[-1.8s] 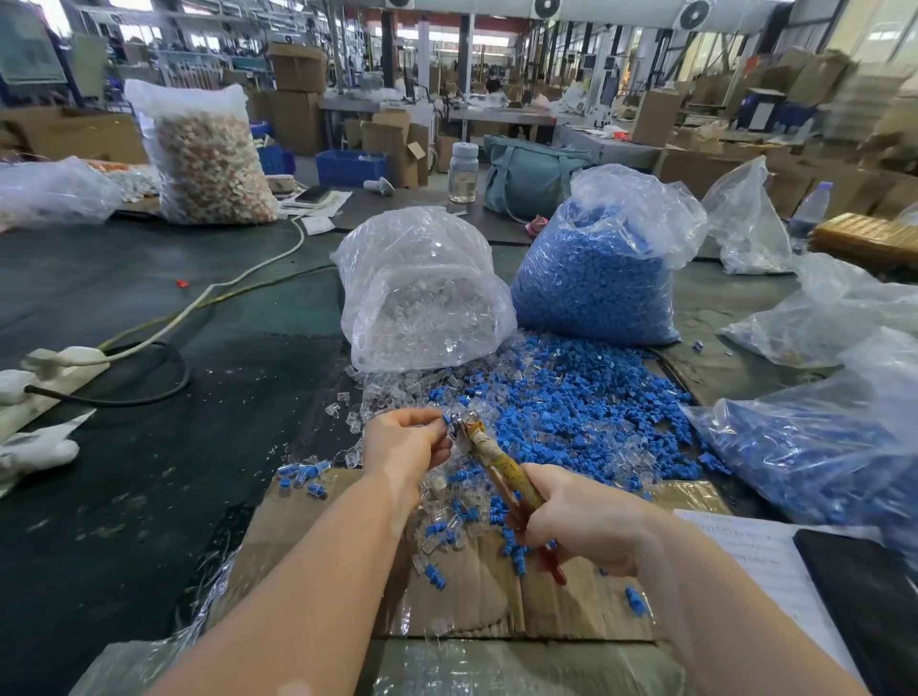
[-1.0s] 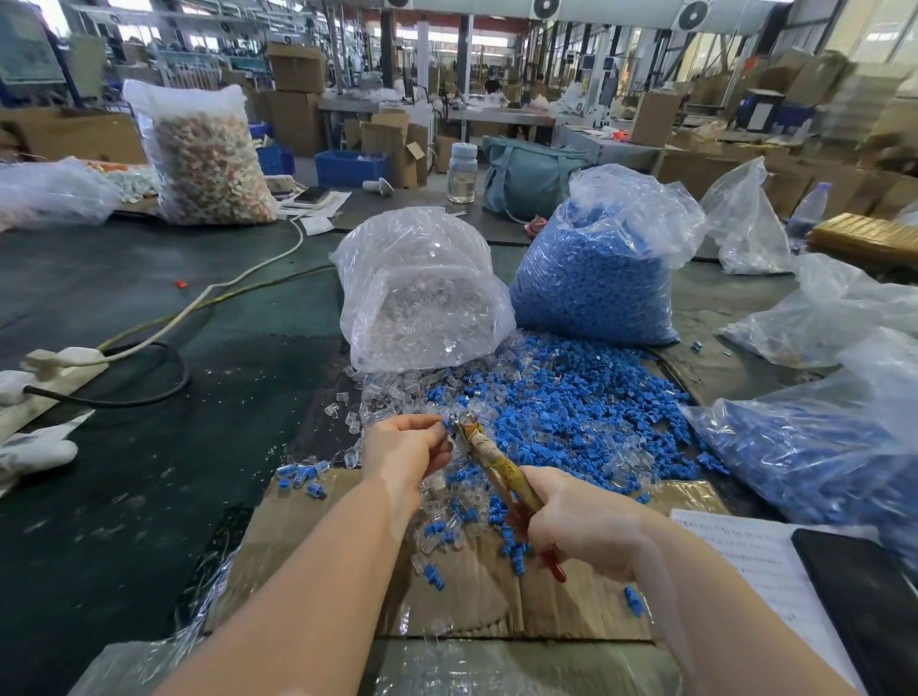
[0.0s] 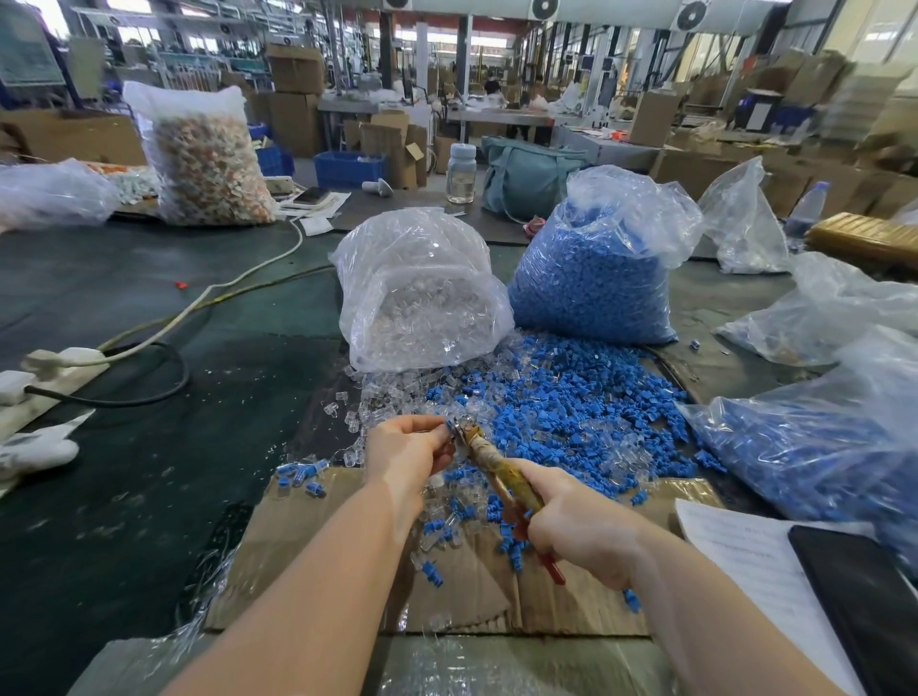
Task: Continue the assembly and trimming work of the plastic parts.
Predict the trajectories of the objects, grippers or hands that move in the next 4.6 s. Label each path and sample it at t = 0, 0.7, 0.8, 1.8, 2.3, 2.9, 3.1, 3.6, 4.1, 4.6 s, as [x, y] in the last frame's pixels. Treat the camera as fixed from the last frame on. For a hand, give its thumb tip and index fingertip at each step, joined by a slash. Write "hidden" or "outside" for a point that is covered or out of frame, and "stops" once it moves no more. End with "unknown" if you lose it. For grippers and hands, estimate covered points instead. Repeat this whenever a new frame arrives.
pliers with yellow and red handles: [502, 478] [550, 460] [567, 467] [601, 481] stops
left hand: [442, 433]/[445, 423] [362, 436]/[368, 419] [341, 439]/[342, 424] [438, 466]/[440, 457] [473, 495]/[479, 488] [481, 499]/[489, 496] [478, 502]/[485, 498] [482, 504]/[489, 502] [480, 484]/[485, 481] [480, 469]/[483, 463]
right hand: [536, 528]/[474, 483] [541, 496]/[553, 428] [549, 489]/[576, 429] [533, 487]/[537, 451] [505, 495]/[503, 497] [538, 475]/[529, 455] [535, 471]/[527, 466] [536, 470]/[530, 460] [518, 468]/[515, 467] [529, 472]/[515, 474]

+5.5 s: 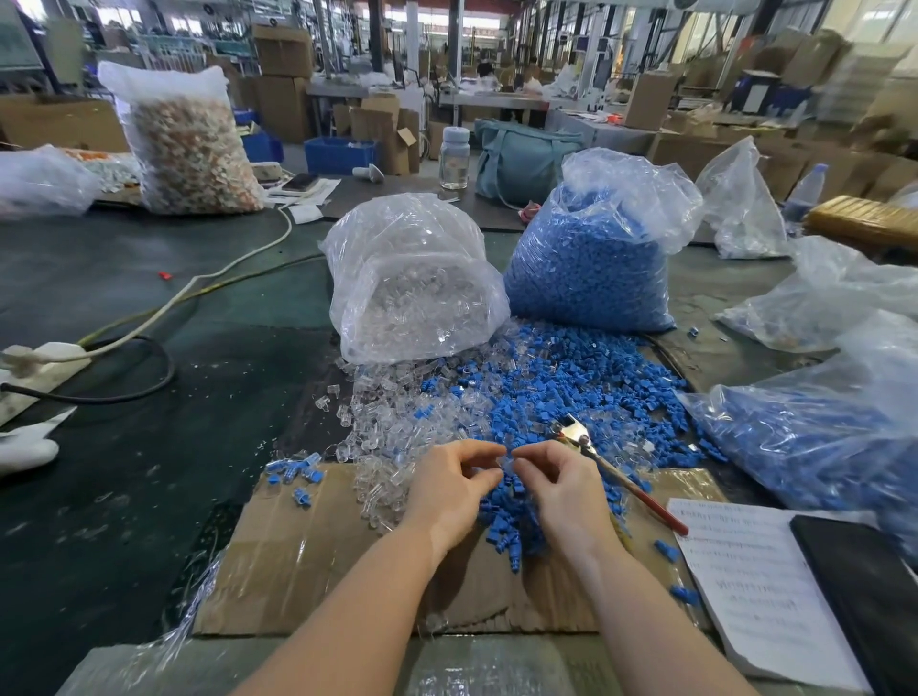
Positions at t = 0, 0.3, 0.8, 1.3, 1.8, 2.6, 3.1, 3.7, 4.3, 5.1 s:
pliers with yellow and red handles: [604, 474] [604, 474] [604, 474] [604, 474] [604, 474] [604, 474] [604, 474] [597, 470] [586, 464] [499, 461]
small blue and clear plastic part: [506, 461] [479, 458] [461, 469] [465, 464] [469, 459] [474, 457] [480, 455] [476, 460] [472, 449] [443, 407]
left hand: [498, 468]/[509, 446] [478, 458]/[481, 457] [457, 472]/[466, 463] [460, 467]/[467, 464] [462, 456]/[468, 450] [466, 450]/[474, 443] [473, 454]/[481, 450] [471, 461]/[474, 456] [468, 453]/[469, 449] [436, 410]/[435, 409]
right hand: [514, 456]/[508, 453] [511, 463]/[504, 455] [483, 475]/[495, 471] [498, 460]/[487, 446] [485, 452]/[485, 455] [479, 451]/[482, 451] [480, 459]/[474, 442] [566, 447]/[592, 434] [580, 463]/[596, 469] [502, 469]/[502, 485]

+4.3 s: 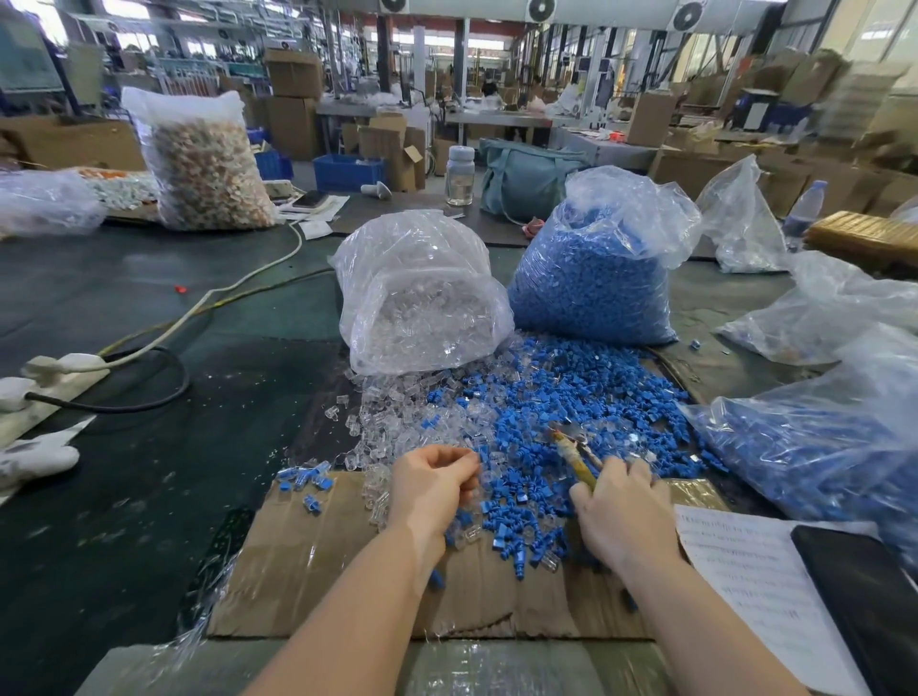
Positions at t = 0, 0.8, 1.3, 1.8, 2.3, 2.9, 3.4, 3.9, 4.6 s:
pliers with yellow and red handles: [588, 472] [504, 467] [501, 466] [500, 468] [499, 470] [494, 479] [496, 478] [547, 460] [575, 476]
small blue and clear plastic part: [478, 458] [449, 417] [446, 412] [441, 413] [441, 416] [443, 429] [441, 432] [433, 444] hidden
left hand: [474, 461]/[475, 457] [442, 419]/[441, 418] [435, 409]/[437, 409] [432, 416]/[433, 415] [431, 420]/[432, 420] [435, 433]/[435, 431] [433, 435]/[434, 430] [431, 453]/[434, 447] [399, 457]/[397, 446]
right hand: [582, 472]/[599, 478] [507, 476]/[507, 491] [534, 527]/[505, 499] [526, 523]/[503, 498] [518, 517]/[507, 498] [524, 531]/[478, 500] [516, 525]/[478, 480] [532, 495]/[561, 438] [548, 488]/[570, 448]

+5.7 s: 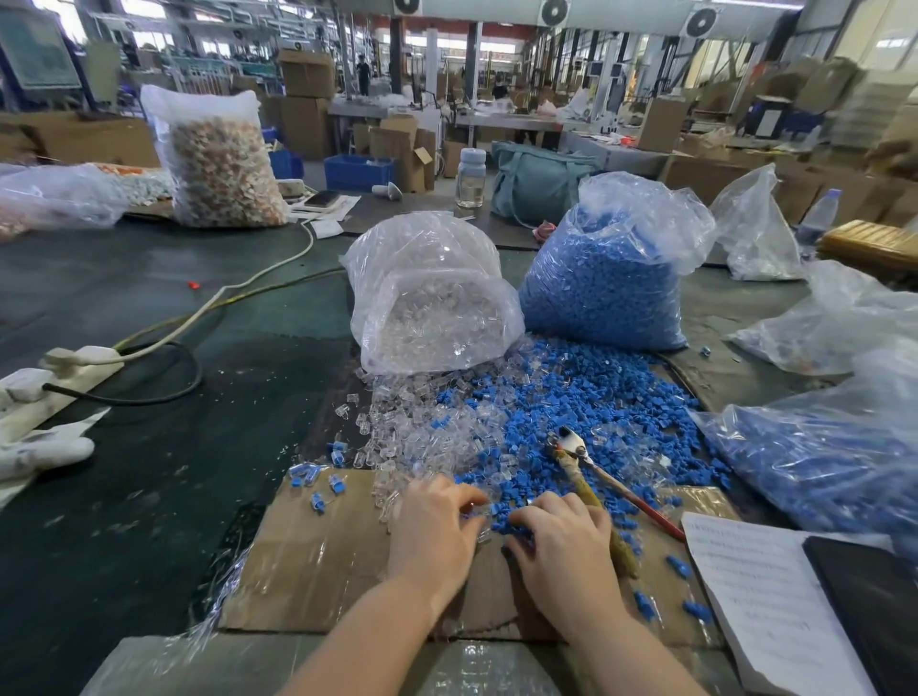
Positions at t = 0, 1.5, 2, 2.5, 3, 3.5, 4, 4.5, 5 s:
left hand: [487, 501]/[490, 479] [470, 502]/[481, 479] [462, 513]/[470, 497] [469, 524]/[474, 506] [460, 534]/[465, 519] [445, 531]/[454, 519] [430, 537]/[438, 505] [508, 626]/[443, 491] [486, 552]/[440, 455]
right hand: [499, 521]/[501, 510] [502, 524]/[493, 519] [506, 510]/[498, 510] [514, 515]/[502, 505] [508, 519]/[504, 518] [502, 520]/[497, 519] [501, 525]/[483, 526] [510, 520]/[490, 515] [513, 520]/[502, 521]

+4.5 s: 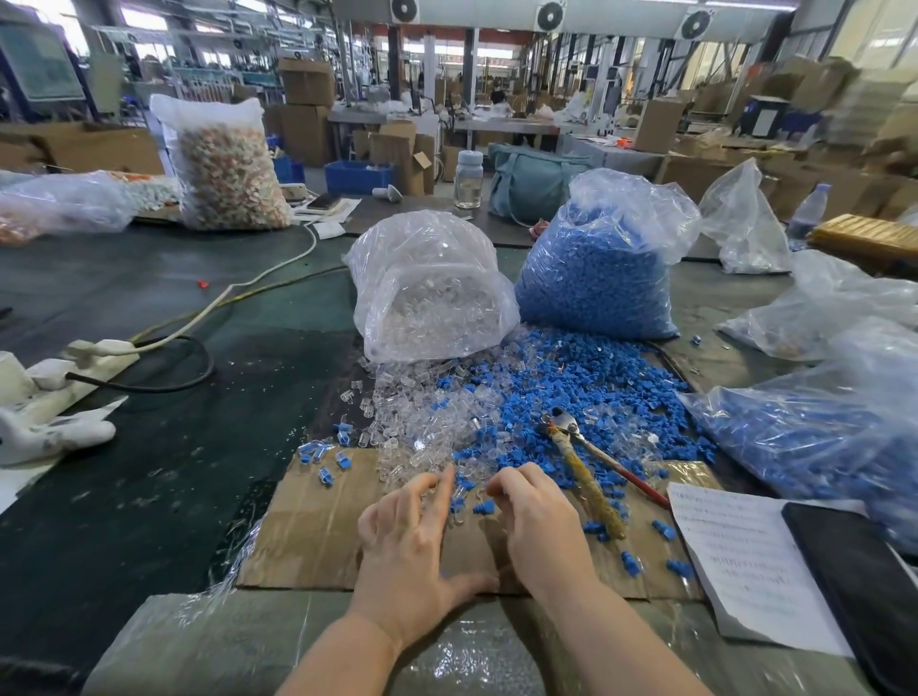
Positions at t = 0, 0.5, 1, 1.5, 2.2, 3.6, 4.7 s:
left hand: [503, 578]/[442, 459] [483, 518]/[440, 430] [488, 499]/[441, 418] [460, 484]/[469, 454] [466, 501]/[473, 483] [480, 499]/[483, 495] [477, 501]/[478, 498]
right hand: [505, 489]/[486, 485] [508, 489]/[498, 490] [507, 488]/[499, 488] [512, 513]/[493, 492] [510, 512]/[503, 493] [493, 514]/[492, 512] [485, 521]/[485, 500]

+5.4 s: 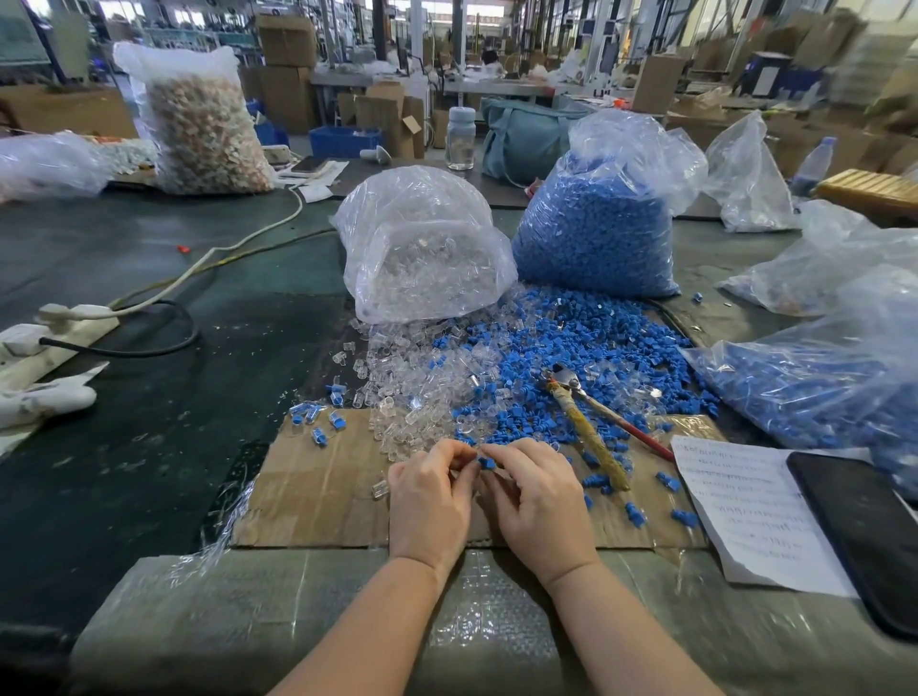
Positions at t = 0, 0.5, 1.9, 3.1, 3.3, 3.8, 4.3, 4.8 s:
pliers with yellow and red handles: [597, 419] [592, 418] [510, 445] [502, 455] stops
small blue and clear plastic part: [486, 462] [474, 453] [451, 404] stops
left hand: [478, 455]/[480, 454] [475, 454]/[477, 452] [445, 402]/[446, 399] [438, 404]/[443, 403] [437, 400]/[442, 401] [441, 408]/[443, 404] stops
right hand: [486, 470]/[484, 452] [563, 426]/[616, 404] [526, 484]/[524, 479] [533, 517]/[512, 490] [531, 514]/[518, 487] [538, 522]/[515, 494] stops

